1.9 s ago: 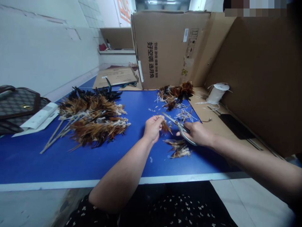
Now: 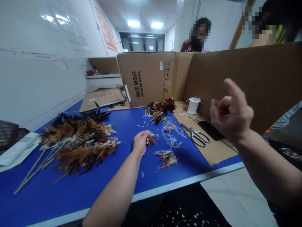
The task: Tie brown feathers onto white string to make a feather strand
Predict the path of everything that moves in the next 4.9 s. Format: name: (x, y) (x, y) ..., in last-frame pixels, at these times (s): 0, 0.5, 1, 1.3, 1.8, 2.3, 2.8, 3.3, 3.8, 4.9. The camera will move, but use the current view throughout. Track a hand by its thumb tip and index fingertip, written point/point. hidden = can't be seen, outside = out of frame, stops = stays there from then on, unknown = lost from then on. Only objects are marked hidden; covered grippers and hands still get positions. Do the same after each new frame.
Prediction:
small brown feather tuft: (151, 139) (149, 137) (134, 135) (125, 134) stops
strung bunch of brown feathers: (167, 158) (167, 158) (167, 158) (167, 158) (166, 158) (165, 156) (165, 144) (154, 136) (154, 136) (156, 138)
left hand: (151, 131)/(149, 134) (147, 130)/(146, 131) (131, 133)/(130, 125) (146, 133)/(149, 130) (150, 135)/(153, 134) (154, 135)/(157, 134) (165, 145)/(168, 142) (157, 134)/(157, 137) stops
right hand: (214, 104)/(229, 80) (186, 125)/(182, 111) (183, 143)/(172, 133) (185, 146)/(176, 140) (176, 160)/(171, 153) (170, 155)/(170, 155) (168, 141)/(168, 143) (165, 130)/(164, 131) (164, 132)/(164, 135) (161, 134)/(162, 135)

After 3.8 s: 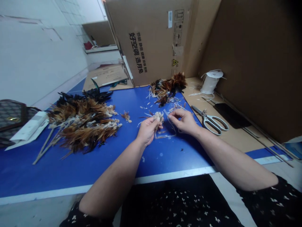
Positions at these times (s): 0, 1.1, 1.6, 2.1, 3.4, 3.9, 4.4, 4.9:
strung bunch of brown feathers: (159, 120) (160, 122) (161, 123) (162, 123) (159, 119) (160, 120) (164, 128) (165, 127)
length of white string: (171, 125) (171, 130) (169, 127) (171, 127) (170, 125) (170, 125) (170, 135) (172, 132)
left hand: (161, 118)/(162, 121) (162, 118)/(163, 119) (165, 119)/(166, 121) (167, 121)/(164, 126) (162, 117)/(162, 121) (164, 119)/(163, 122) (171, 124)/(167, 130) (169, 124)/(168, 128)
right hand: (170, 116)/(170, 119) (165, 118)/(167, 119) (167, 116)/(168, 118) (168, 114)/(168, 114) (168, 116)/(172, 121) (168, 115)/(168, 119) (164, 123)/(161, 122) (165, 121)/(166, 124)

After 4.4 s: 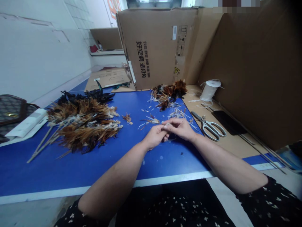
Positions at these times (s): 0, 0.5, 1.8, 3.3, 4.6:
left hand: (172, 128)/(168, 133) (170, 127)/(169, 132) (169, 126)/(167, 132) (169, 126)/(168, 129) (164, 122)/(167, 123)
right hand: (166, 127)/(163, 125) (167, 124)/(168, 127) (168, 124)/(165, 118) (167, 128)/(160, 121) (166, 126)/(165, 127)

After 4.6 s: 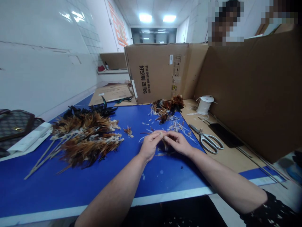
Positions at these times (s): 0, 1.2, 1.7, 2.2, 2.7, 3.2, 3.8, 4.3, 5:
strung bunch of brown feathers: (163, 141) (148, 132) (149, 133) (153, 134) (162, 143) (152, 134) (154, 135) (146, 130) (163, 141)
length of white string: hidden (167, 148) (164, 142) (173, 134) (168, 143) (168, 137) (165, 134) (169, 127) (167, 137)
left hand: (163, 135)/(166, 136) (146, 125)/(147, 127) (148, 126)/(149, 128) (156, 130)/(157, 132) (166, 141)/(164, 147) (155, 130)/(156, 131) (156, 131)/(158, 133) (148, 127)/(149, 128) (167, 139)/(165, 144)
right hand: (165, 139)/(164, 140) (167, 143)/(169, 143) (167, 143)/(167, 144) (175, 127)/(176, 128) (166, 141)/(161, 137) (171, 132)/(168, 124) (171, 132)/(169, 122) (191, 117)/(191, 111) (167, 138)/(162, 134)

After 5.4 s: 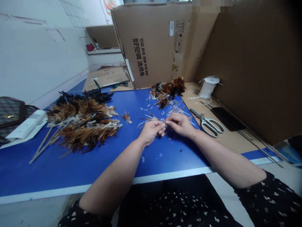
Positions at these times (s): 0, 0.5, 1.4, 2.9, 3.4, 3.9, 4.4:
left hand: (167, 124)/(166, 127) (165, 124)/(163, 127) (168, 127)/(165, 131) (161, 120)/(162, 122) (161, 119)/(161, 121) (157, 116)/(157, 120) (160, 117)/(159, 120)
right hand: (166, 122)/(166, 124) (167, 127)/(170, 129) (168, 126)/(169, 128) (166, 118)/(168, 121) (163, 124)/(164, 126) (162, 120)/(161, 122) (163, 119)/(164, 126)

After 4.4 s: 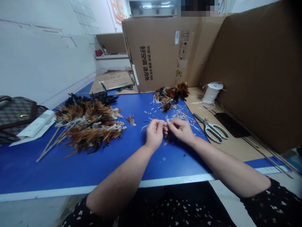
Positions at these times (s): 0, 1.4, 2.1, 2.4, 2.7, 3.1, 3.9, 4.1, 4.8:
strung bunch of brown feathers: (167, 132) (166, 134) (169, 140) (169, 142) (170, 142) (169, 139) (170, 140) (169, 139) (167, 139)
length of white string: (167, 122) (169, 125) (173, 130) (173, 131) (171, 130) stops
left hand: (164, 121)/(163, 124) (167, 125)/(167, 127) (173, 132)/(168, 130) (175, 135)/(170, 134) (175, 135)/(172, 134) (171, 130)/(169, 129) (173, 132)/(169, 131) (171, 131)/(167, 130) (171, 132)/(165, 133)
right hand: (167, 123)/(168, 130) (168, 125)/(169, 130) (175, 127)/(179, 130) (174, 130)/(177, 132) (173, 125)/(172, 127) (172, 130)/(171, 129) (171, 129)/(173, 131) (172, 132)/(173, 133) (171, 128)/(171, 128)

